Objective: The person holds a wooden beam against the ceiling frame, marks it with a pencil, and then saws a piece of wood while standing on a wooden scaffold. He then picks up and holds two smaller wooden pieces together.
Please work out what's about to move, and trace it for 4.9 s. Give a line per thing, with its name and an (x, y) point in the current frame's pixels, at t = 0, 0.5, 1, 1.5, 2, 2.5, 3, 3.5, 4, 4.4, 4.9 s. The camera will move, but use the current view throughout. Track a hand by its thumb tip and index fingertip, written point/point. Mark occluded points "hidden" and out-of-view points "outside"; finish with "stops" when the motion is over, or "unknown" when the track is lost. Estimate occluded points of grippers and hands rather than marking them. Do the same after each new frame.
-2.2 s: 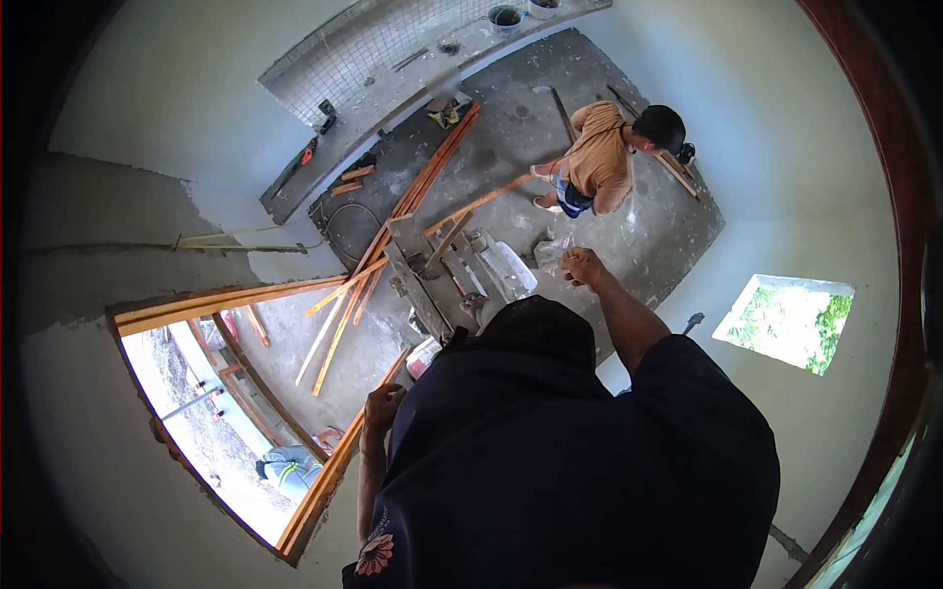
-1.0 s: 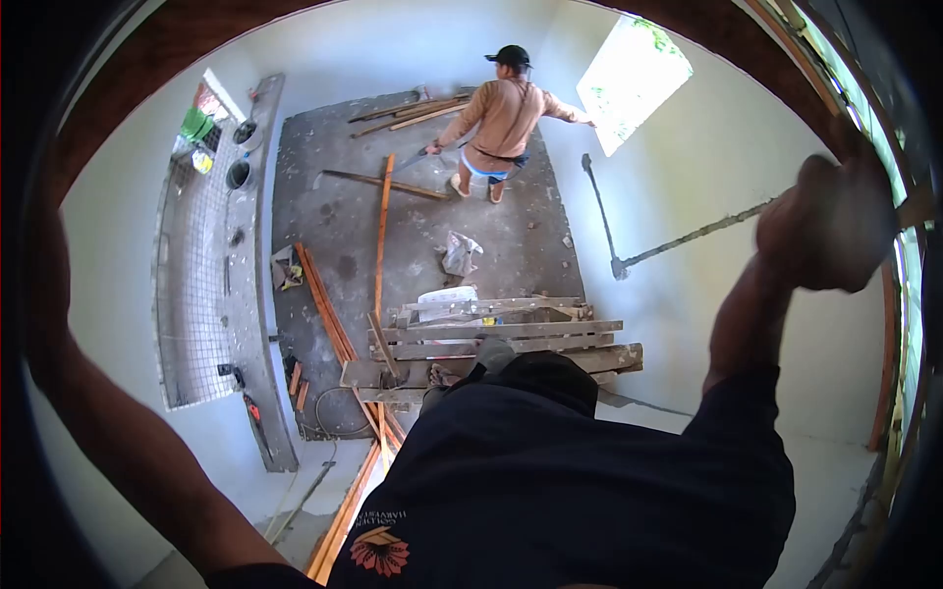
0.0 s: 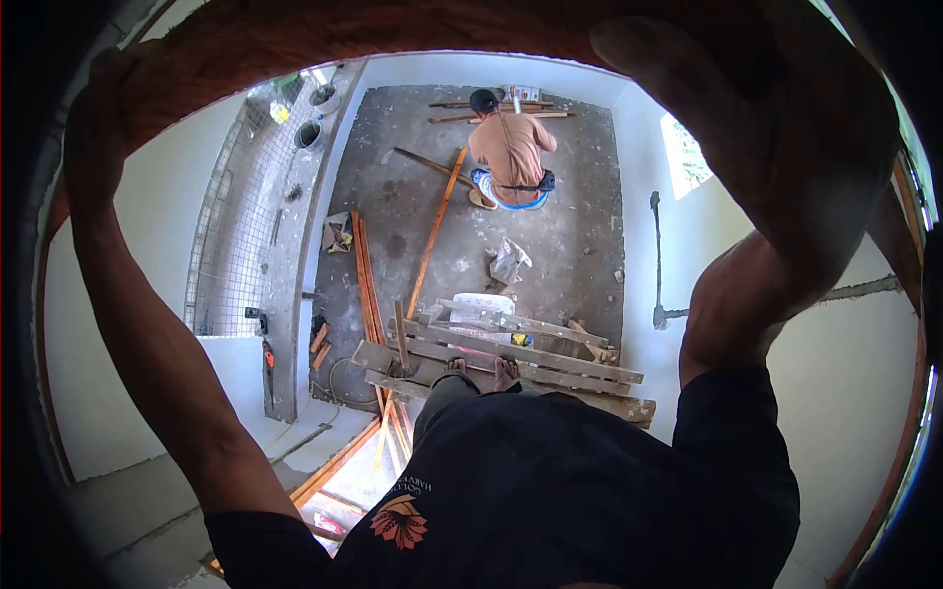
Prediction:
long reddish-brown wooden beam: (471, 24) (428, 0) outside (265, 20) (277, 15) (265, 26) (189, 66) (143, 95) (254, 33) (315, 9) (297, 2)
left hand: (121, 67)/(143, 45) (161, 46)/(146, 78) unknown
right hand: (637, 101)/outside (657, 4)/outside outside (728, 51)/outside unknown

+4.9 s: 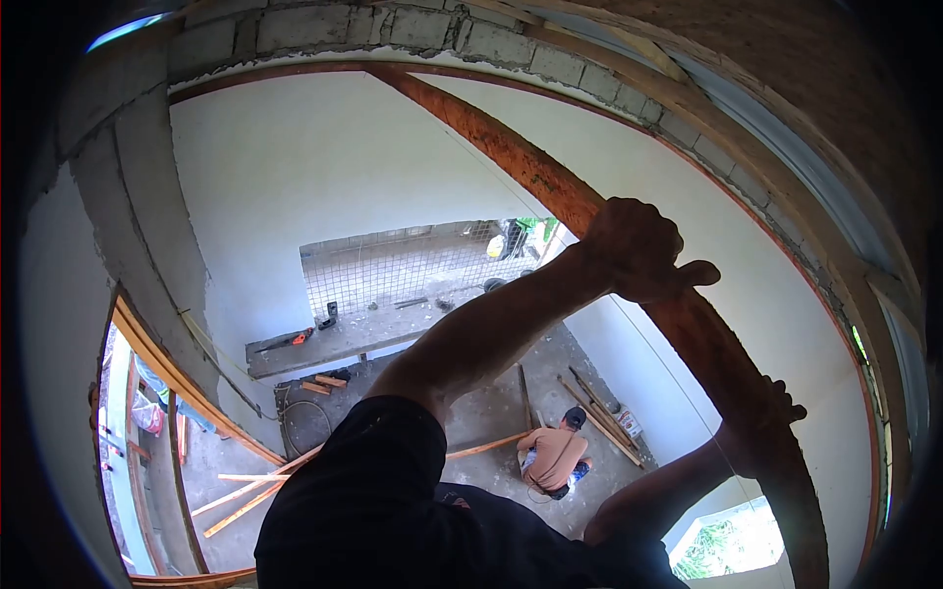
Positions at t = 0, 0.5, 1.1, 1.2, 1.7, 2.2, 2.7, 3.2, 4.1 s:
long reddish-brown wooden beam: (678, 309) (676, 312) (689, 334) (685, 331) (653, 293) (643, 278) (649, 279) (723, 371) (748, 416)
left hand: (711, 277)/(646, 263) (710, 277)/(648, 263) (707, 277)/(650, 267) (696, 277)/(650, 266) (620, 193)/(612, 189) (626, 189)/(573, 200) (624, 188)/(579, 200) (595, 189)/(587, 184) (484, 287)/(503, 250)
right hand: (791, 430)/(793, 419) (795, 431)/(800, 407) (800, 439)/(808, 378) (799, 440)/(809, 376) (598, 436)/(599, 419) (693, 369)/(733, 374) (688, 365)/(733, 381) (739, 420)/(796, 388) (769, 460)/(791, 470)

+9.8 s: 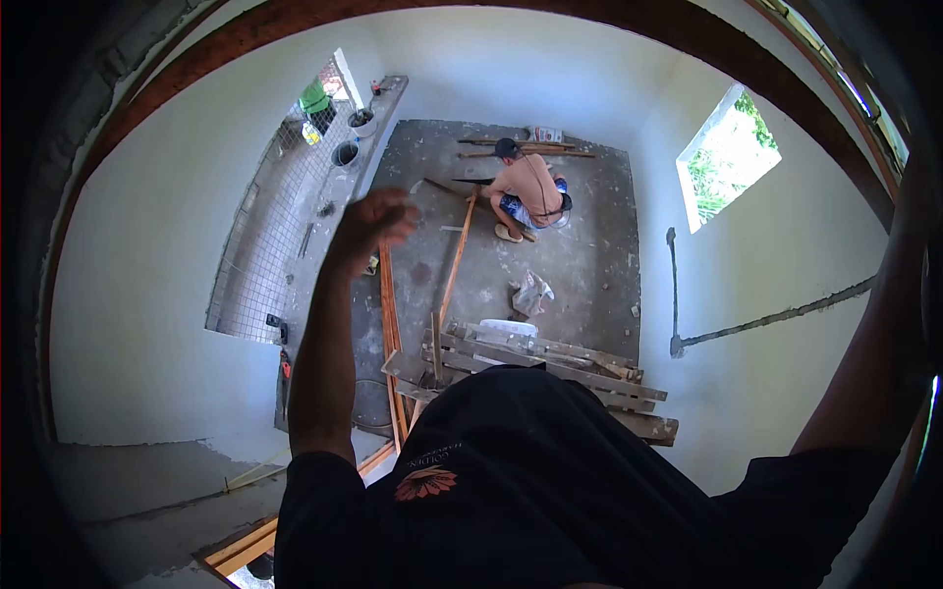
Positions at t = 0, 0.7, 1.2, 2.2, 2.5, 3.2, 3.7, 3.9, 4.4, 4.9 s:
left hand: (401, 209)/(402, 200) (398, 397)/(395, 403) (433, 393)/(426, 397) (429, 380)/(421, 387) (435, 375)/(427, 382) (437, 381)/(429, 385) (435, 376)/(427, 381) (436, 376)/(428, 382) (442, 379)/(434, 383) (438, 387)/(434, 392)
right hand: (539, 35)/outside (510, 331)/(540, 283) (518, 311)/(549, 266) (527, 289)/(557, 249) (531, 282)/(561, 244) (540, 266)/(569, 232) (546, 251)/(577, 218) (546, 245)/(579, 212) (564, 209)/(604, 175) (610, 146)/(658, 115)

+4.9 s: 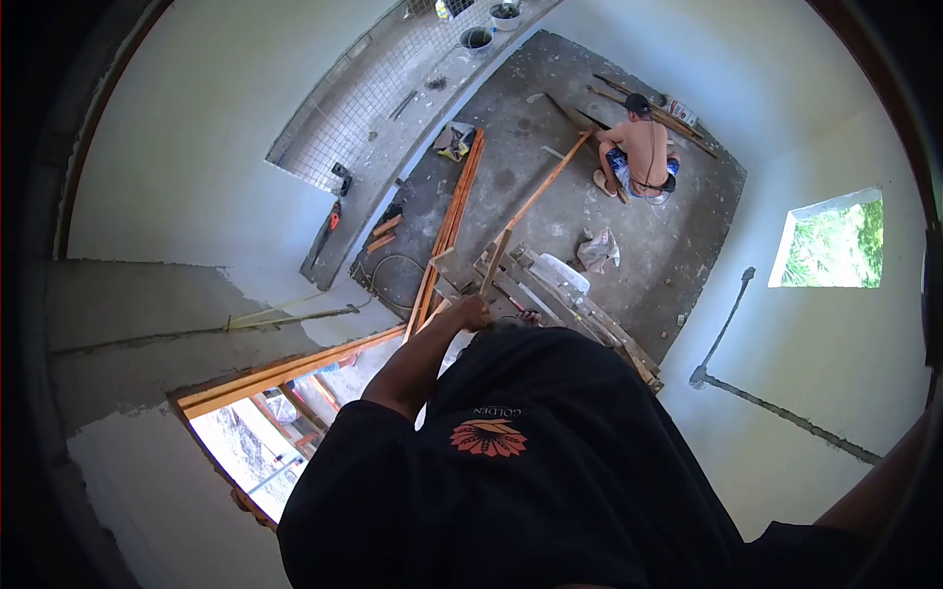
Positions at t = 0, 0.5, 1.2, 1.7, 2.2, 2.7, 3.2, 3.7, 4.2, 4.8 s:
left hand: (488, 318)/(481, 320) (491, 312)/(486, 312) (563, 123)/(493, 14) unknown

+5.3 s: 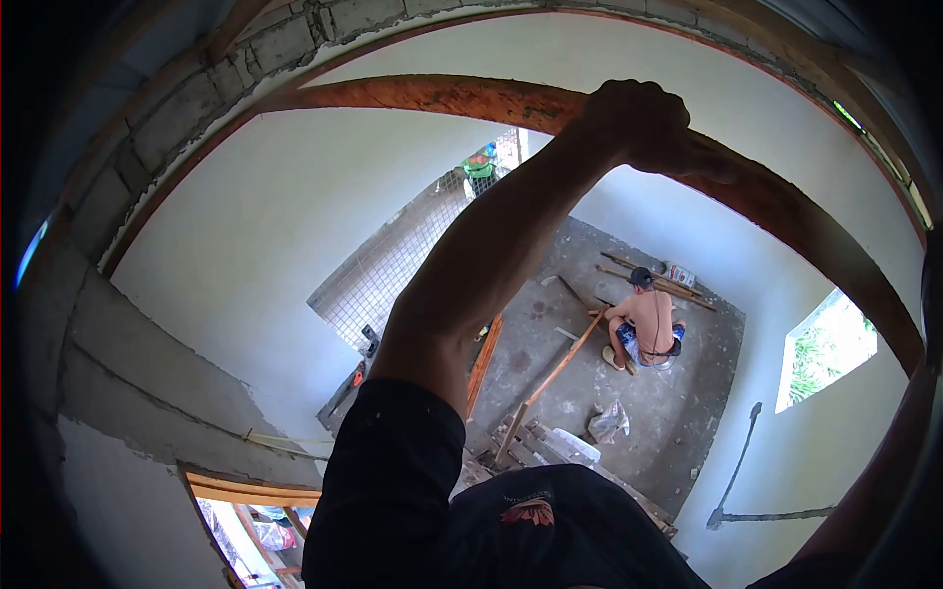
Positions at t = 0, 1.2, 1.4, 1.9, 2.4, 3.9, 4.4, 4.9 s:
long reddish-brown wooden beam: (656, 144) (698, 164) (703, 170) (698, 169) (808, 236) (825, 256) stops
left hand: (722, 183)/(660, 141) (715, 186)/(654, 140) (716, 187)/(651, 138) (717, 186)/(656, 139) (716, 168)/(677, 129) (515, 494)/(498, 498) (530, 466)/(515, 468) (535, 480)/(517, 481)

